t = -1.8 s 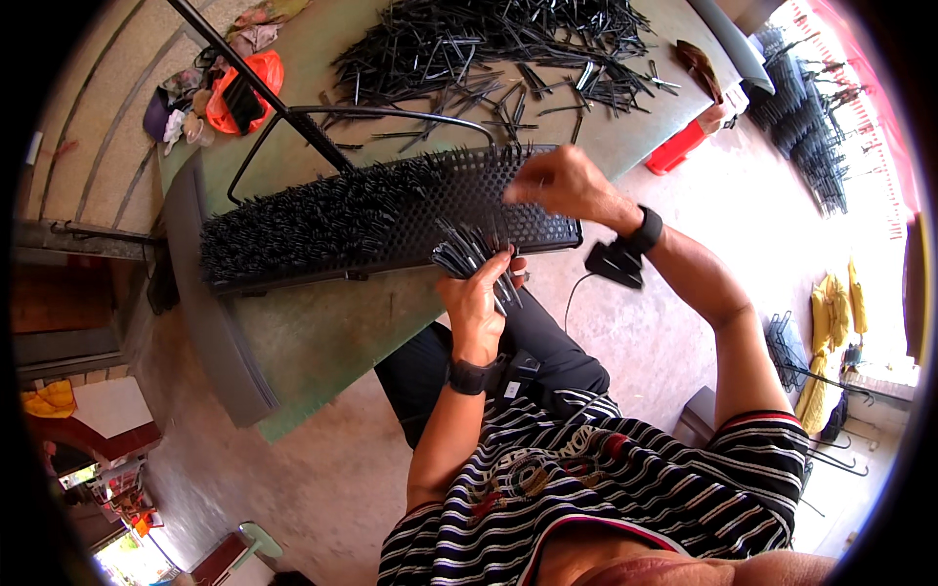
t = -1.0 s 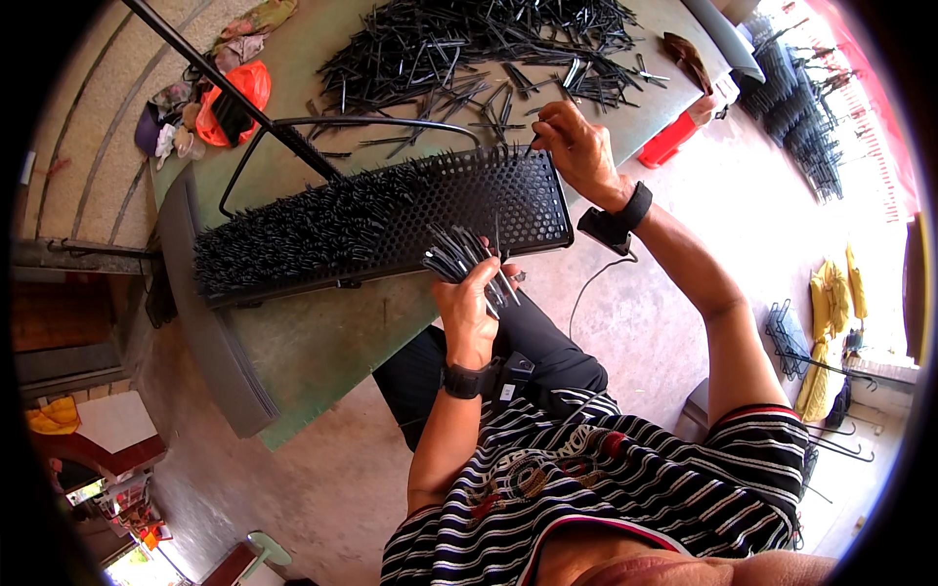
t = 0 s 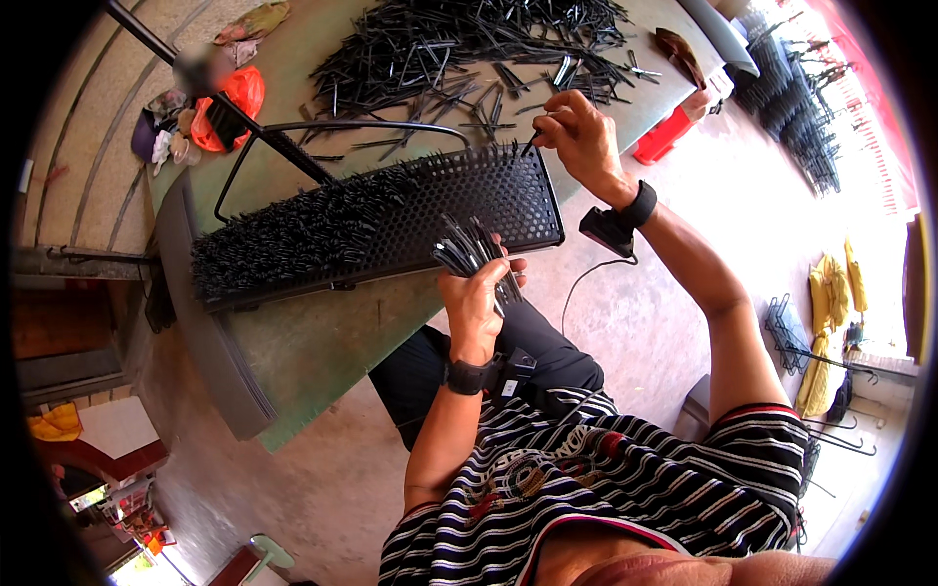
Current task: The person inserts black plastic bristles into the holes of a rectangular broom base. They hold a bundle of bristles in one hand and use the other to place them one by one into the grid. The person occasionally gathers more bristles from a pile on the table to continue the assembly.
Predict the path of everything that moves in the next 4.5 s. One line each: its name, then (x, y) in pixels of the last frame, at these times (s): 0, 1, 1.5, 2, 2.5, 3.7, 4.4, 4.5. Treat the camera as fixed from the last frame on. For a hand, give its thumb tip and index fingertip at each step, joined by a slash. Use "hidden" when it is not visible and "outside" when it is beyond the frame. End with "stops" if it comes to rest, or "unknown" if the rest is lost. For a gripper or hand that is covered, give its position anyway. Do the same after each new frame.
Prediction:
bundle of black plastic bristles: (473, 255) (492, 250) (482, 250) (472, 255) (463, 258) (422, 274) (427, 272) (432, 271)
black plastic bristle: hidden hidden (521, 230) (547, 147) (532, 143) hidden hidden hidden
black plastic bristle: hidden hidden hidden hidden hidden hidden (446, 252) (448, 231)
left hand: (506, 260)/(496, 240) (534, 246)/(517, 238) (523, 244)/(507, 238) (507, 250)/(498, 243) (493, 252)/(484, 242) (448, 270)/(445, 267) (457, 264)/(448, 258) (464, 263)/(456, 258)
right hand: (544, 119)/(551, 111) (524, 218)/(526, 217) (529, 208)/(527, 210) (565, 127)/(566, 114) (544, 149)/(536, 135) (434, 140)/(432, 124) (435, 222)/(443, 222) (435, 203)/(443, 208)

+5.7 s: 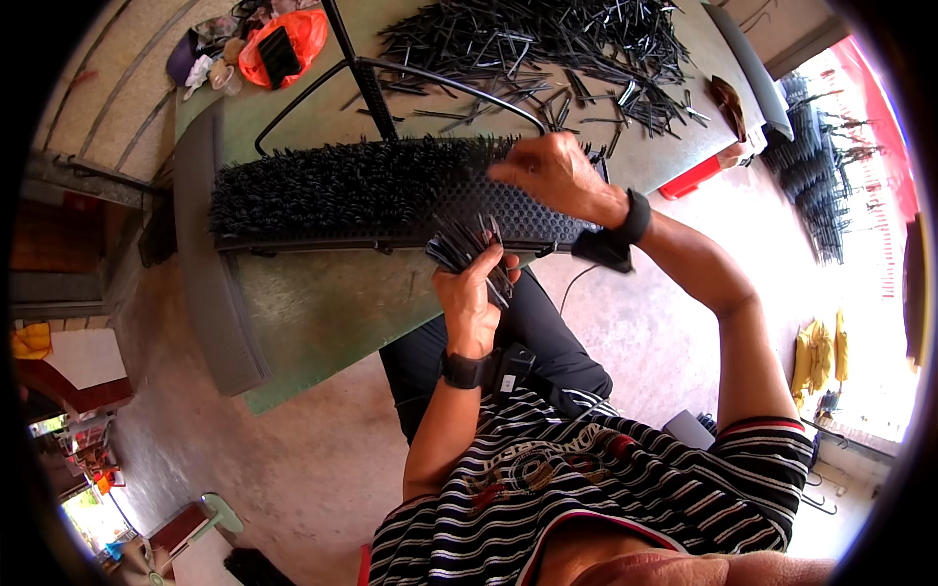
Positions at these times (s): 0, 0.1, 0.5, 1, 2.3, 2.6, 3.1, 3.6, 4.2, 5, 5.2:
bundle of black plastic bristles: (467, 248) (467, 249) (472, 251) (462, 249) (479, 243) (474, 244) (482, 245) (484, 255) (491, 252) (479, 257) (479, 255)
left hand: (497, 245)/(489, 239) (500, 243)/(492, 237) (503, 248)/(496, 235) (495, 245)/(486, 233) (514, 247)/(503, 228) (513, 245)/(502, 232) (519, 238)/(510, 229) (515, 248)/(513, 238) (524, 250)/(524, 241) (513, 255)/(509, 245) (515, 255)/(510, 245)
right hand: (502, 174)/(510, 172) (505, 205)/(514, 205) (514, 134)/(518, 118) (508, 154)/(503, 147) (533, 122)/(535, 113) (519, 140)/(518, 135) (513, 207)/(519, 213) (529, 133)/(529, 114) (505, 196)/(508, 204) (517, 142)/(516, 131) (515, 154)/(512, 147)

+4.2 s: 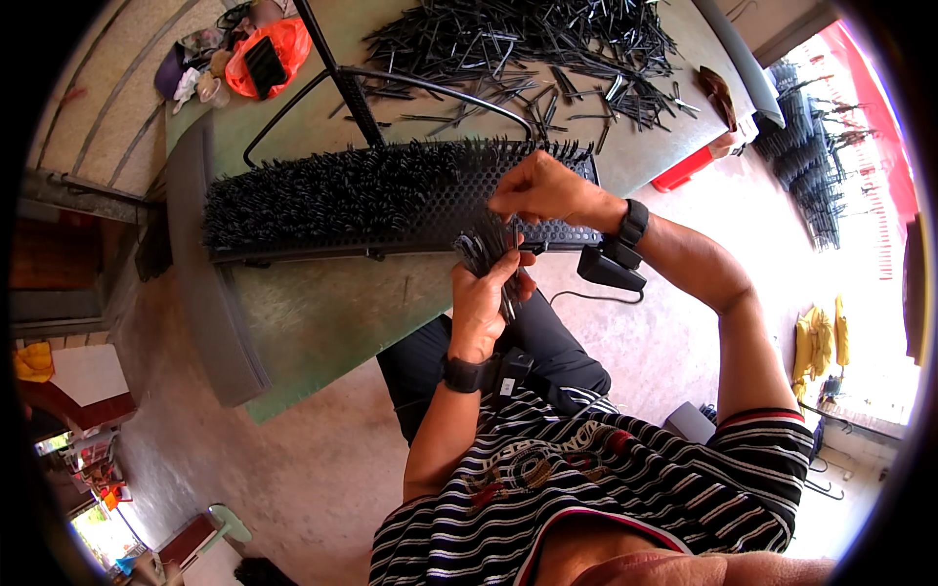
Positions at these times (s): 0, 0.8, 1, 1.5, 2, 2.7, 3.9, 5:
bundle of black plastic bristles: (484, 253) (472, 258) (472, 256) (478, 254) (474, 261) (440, 279) (444, 273) (467, 261)
black plastic bristle: hidden hidden hidden (501, 210) (488, 160) hidden hidden hidden
left hand: (516, 251)/(517, 241) (506, 256)/(502, 245) (508, 255)/(503, 245) (516, 254)/(512, 243) (506, 260)/(507, 249) (467, 276)/(470, 268) (474, 270)/(472, 257) (500, 262)/(494, 248)
right hand: (496, 197)/(500, 205) (506, 142)/(505, 131) (505, 154)/(501, 147) (502, 175)/(503, 176) (498, 146)/(495, 131) (492, 159)/(499, 154) (472, 161)/(474, 155) (487, 234)/(475, 238)

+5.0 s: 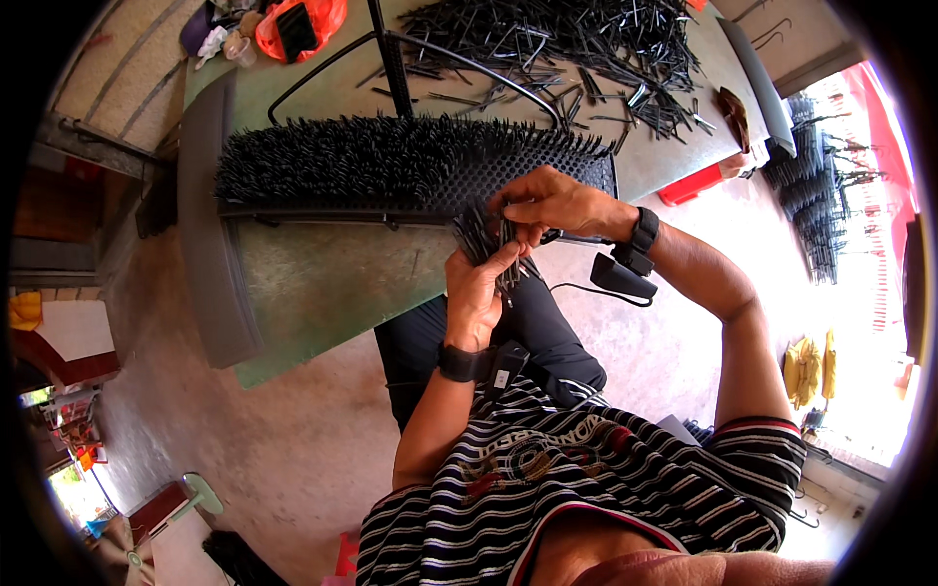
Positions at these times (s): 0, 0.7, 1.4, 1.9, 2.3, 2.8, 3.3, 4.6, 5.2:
bundle of black plastic bristles: (482, 239) (478, 238) (462, 243) (462, 242) (463, 244) (473, 237) (481, 230) (491, 234) (498, 241)
left hand: (515, 243)/(510, 230) (506, 235)/(502, 224) (491, 240)/(481, 239) (489, 240)/(479, 238) (493, 242)/(483, 239) (508, 233)/(495, 228) (507, 226)/(500, 219) (521, 237)/(514, 229) (527, 246)/(520, 231)
right hand: (507, 213)/(493, 217) (504, 203)/(493, 200) (520, 127)/(523, 117) (520, 132)/(523, 122) (510, 143)/(513, 137) (526, 190)/(522, 186) (542, 258)/(529, 248) (534, 158)/(538, 148) (560, 119)/(567, 109)

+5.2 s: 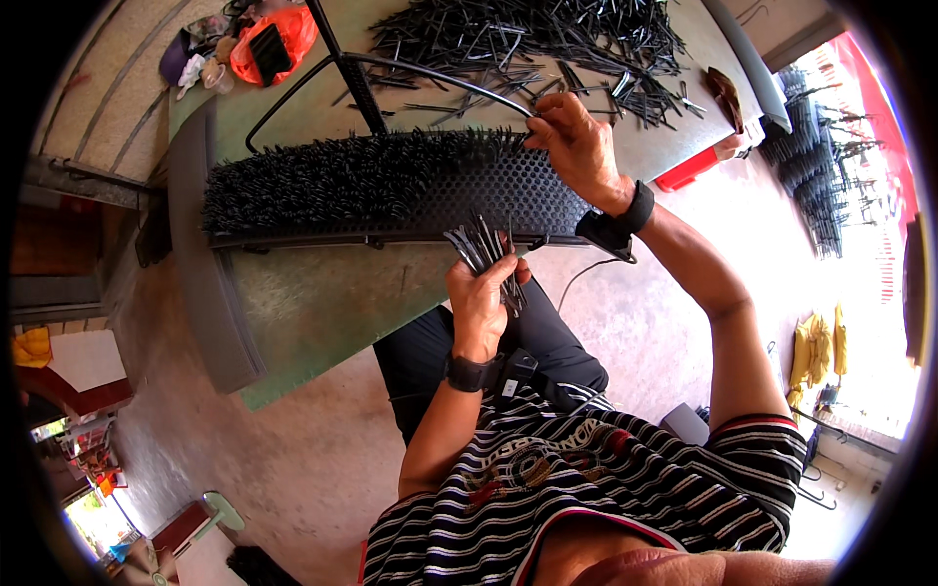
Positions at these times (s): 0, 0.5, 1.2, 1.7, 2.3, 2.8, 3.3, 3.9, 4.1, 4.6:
bundle of black plastic bristles: (482, 252) (474, 252) (474, 248) (481, 248) (501, 254) (492, 254) (502, 254) (495, 254) (494, 254) (508, 255)
black plastic bristle: hidden hidden hidden hidden hidden hidden (507, 194) (497, 152) hidden hidden
left hand: (512, 256)/(505, 240) (504, 252)/(497, 239) (504, 248)/(496, 234) (511, 251)/(507, 237) (525, 262)/(524, 254) (520, 261)/(522, 254) (529, 263)/(527, 249) (522, 261)/(519, 248) (521, 261)/(518, 249) (531, 265)/(530, 253)
right hand: (535, 120)/(541, 110) (513, 138)/(512, 131) (528, 128)/(532, 112) (508, 158)/(508, 150) (539, 128)/(539, 119) (506, 151)/(505, 145) (513, 158)/(511, 167) (505, 143)/(503, 137) (491, 161)/(492, 150) (512, 165)/(512, 169)

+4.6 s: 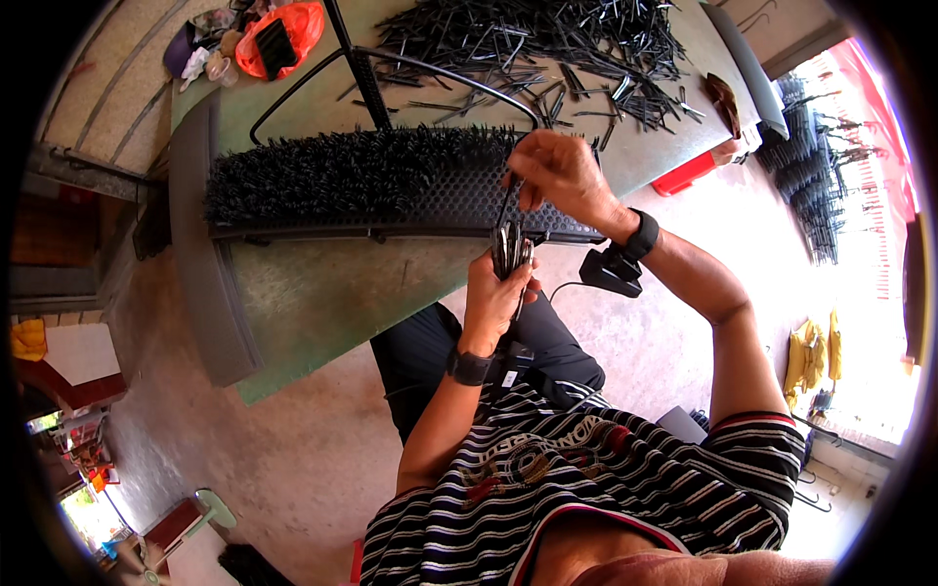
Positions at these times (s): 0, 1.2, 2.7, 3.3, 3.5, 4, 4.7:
black plastic bristle: hidden hidden (525, 205) (530, 231) (542, 192) (532, 143) hidden
left hand: (531, 262)/(530, 251) (541, 264)/(540, 252) (542, 264)/(543, 252) (526, 237)/(515, 226) (524, 242)/(515, 235) stops
right hand: (516, 162)/(515, 166) (526, 178)/(520, 173) (528, 168)/(529, 177) (533, 203)/(523, 196) (551, 160)/(548, 147) (539, 127)/(545, 117) (541, 178)/(536, 175)

